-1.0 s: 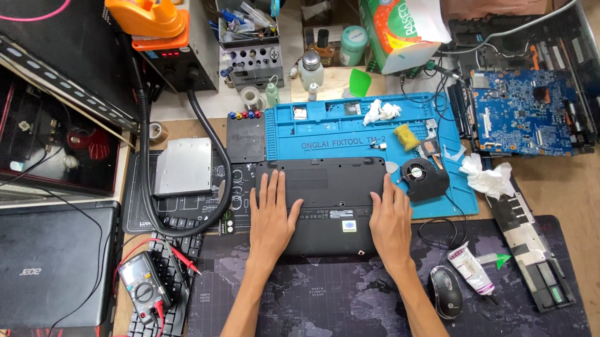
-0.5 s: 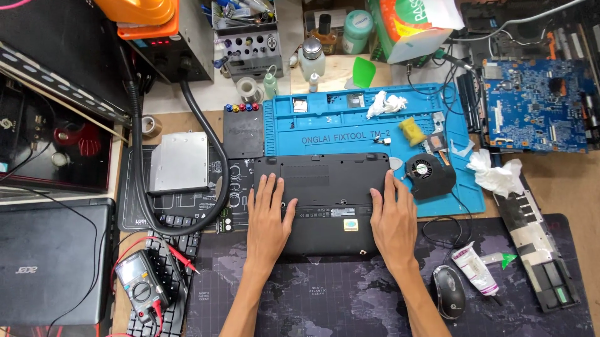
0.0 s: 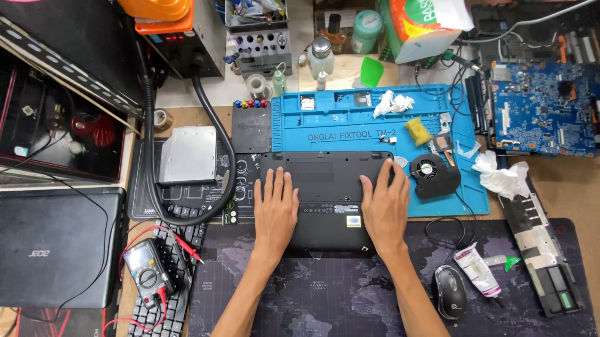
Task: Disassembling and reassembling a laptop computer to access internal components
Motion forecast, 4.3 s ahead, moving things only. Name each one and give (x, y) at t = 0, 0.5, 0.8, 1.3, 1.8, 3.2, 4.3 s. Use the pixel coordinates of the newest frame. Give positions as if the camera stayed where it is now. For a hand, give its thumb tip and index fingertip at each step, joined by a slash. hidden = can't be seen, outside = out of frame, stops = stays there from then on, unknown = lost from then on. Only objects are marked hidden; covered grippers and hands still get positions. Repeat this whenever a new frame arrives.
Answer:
left hand: (297, 190)/(288, 176) (306, 176)/(300, 160) (310, 176)/(302, 158) (306, 181)/(302, 163) (306, 185)/(301, 164) (322, 198)/(320, 173) (288, 184)/(292, 167)
right hand: (363, 177)/(386, 160) (358, 175)/(372, 156) (355, 175)/(366, 160) (350, 177)/(363, 162) (331, 174)/(337, 160) (341, 200)/(358, 175) (351, 178)/(379, 150)

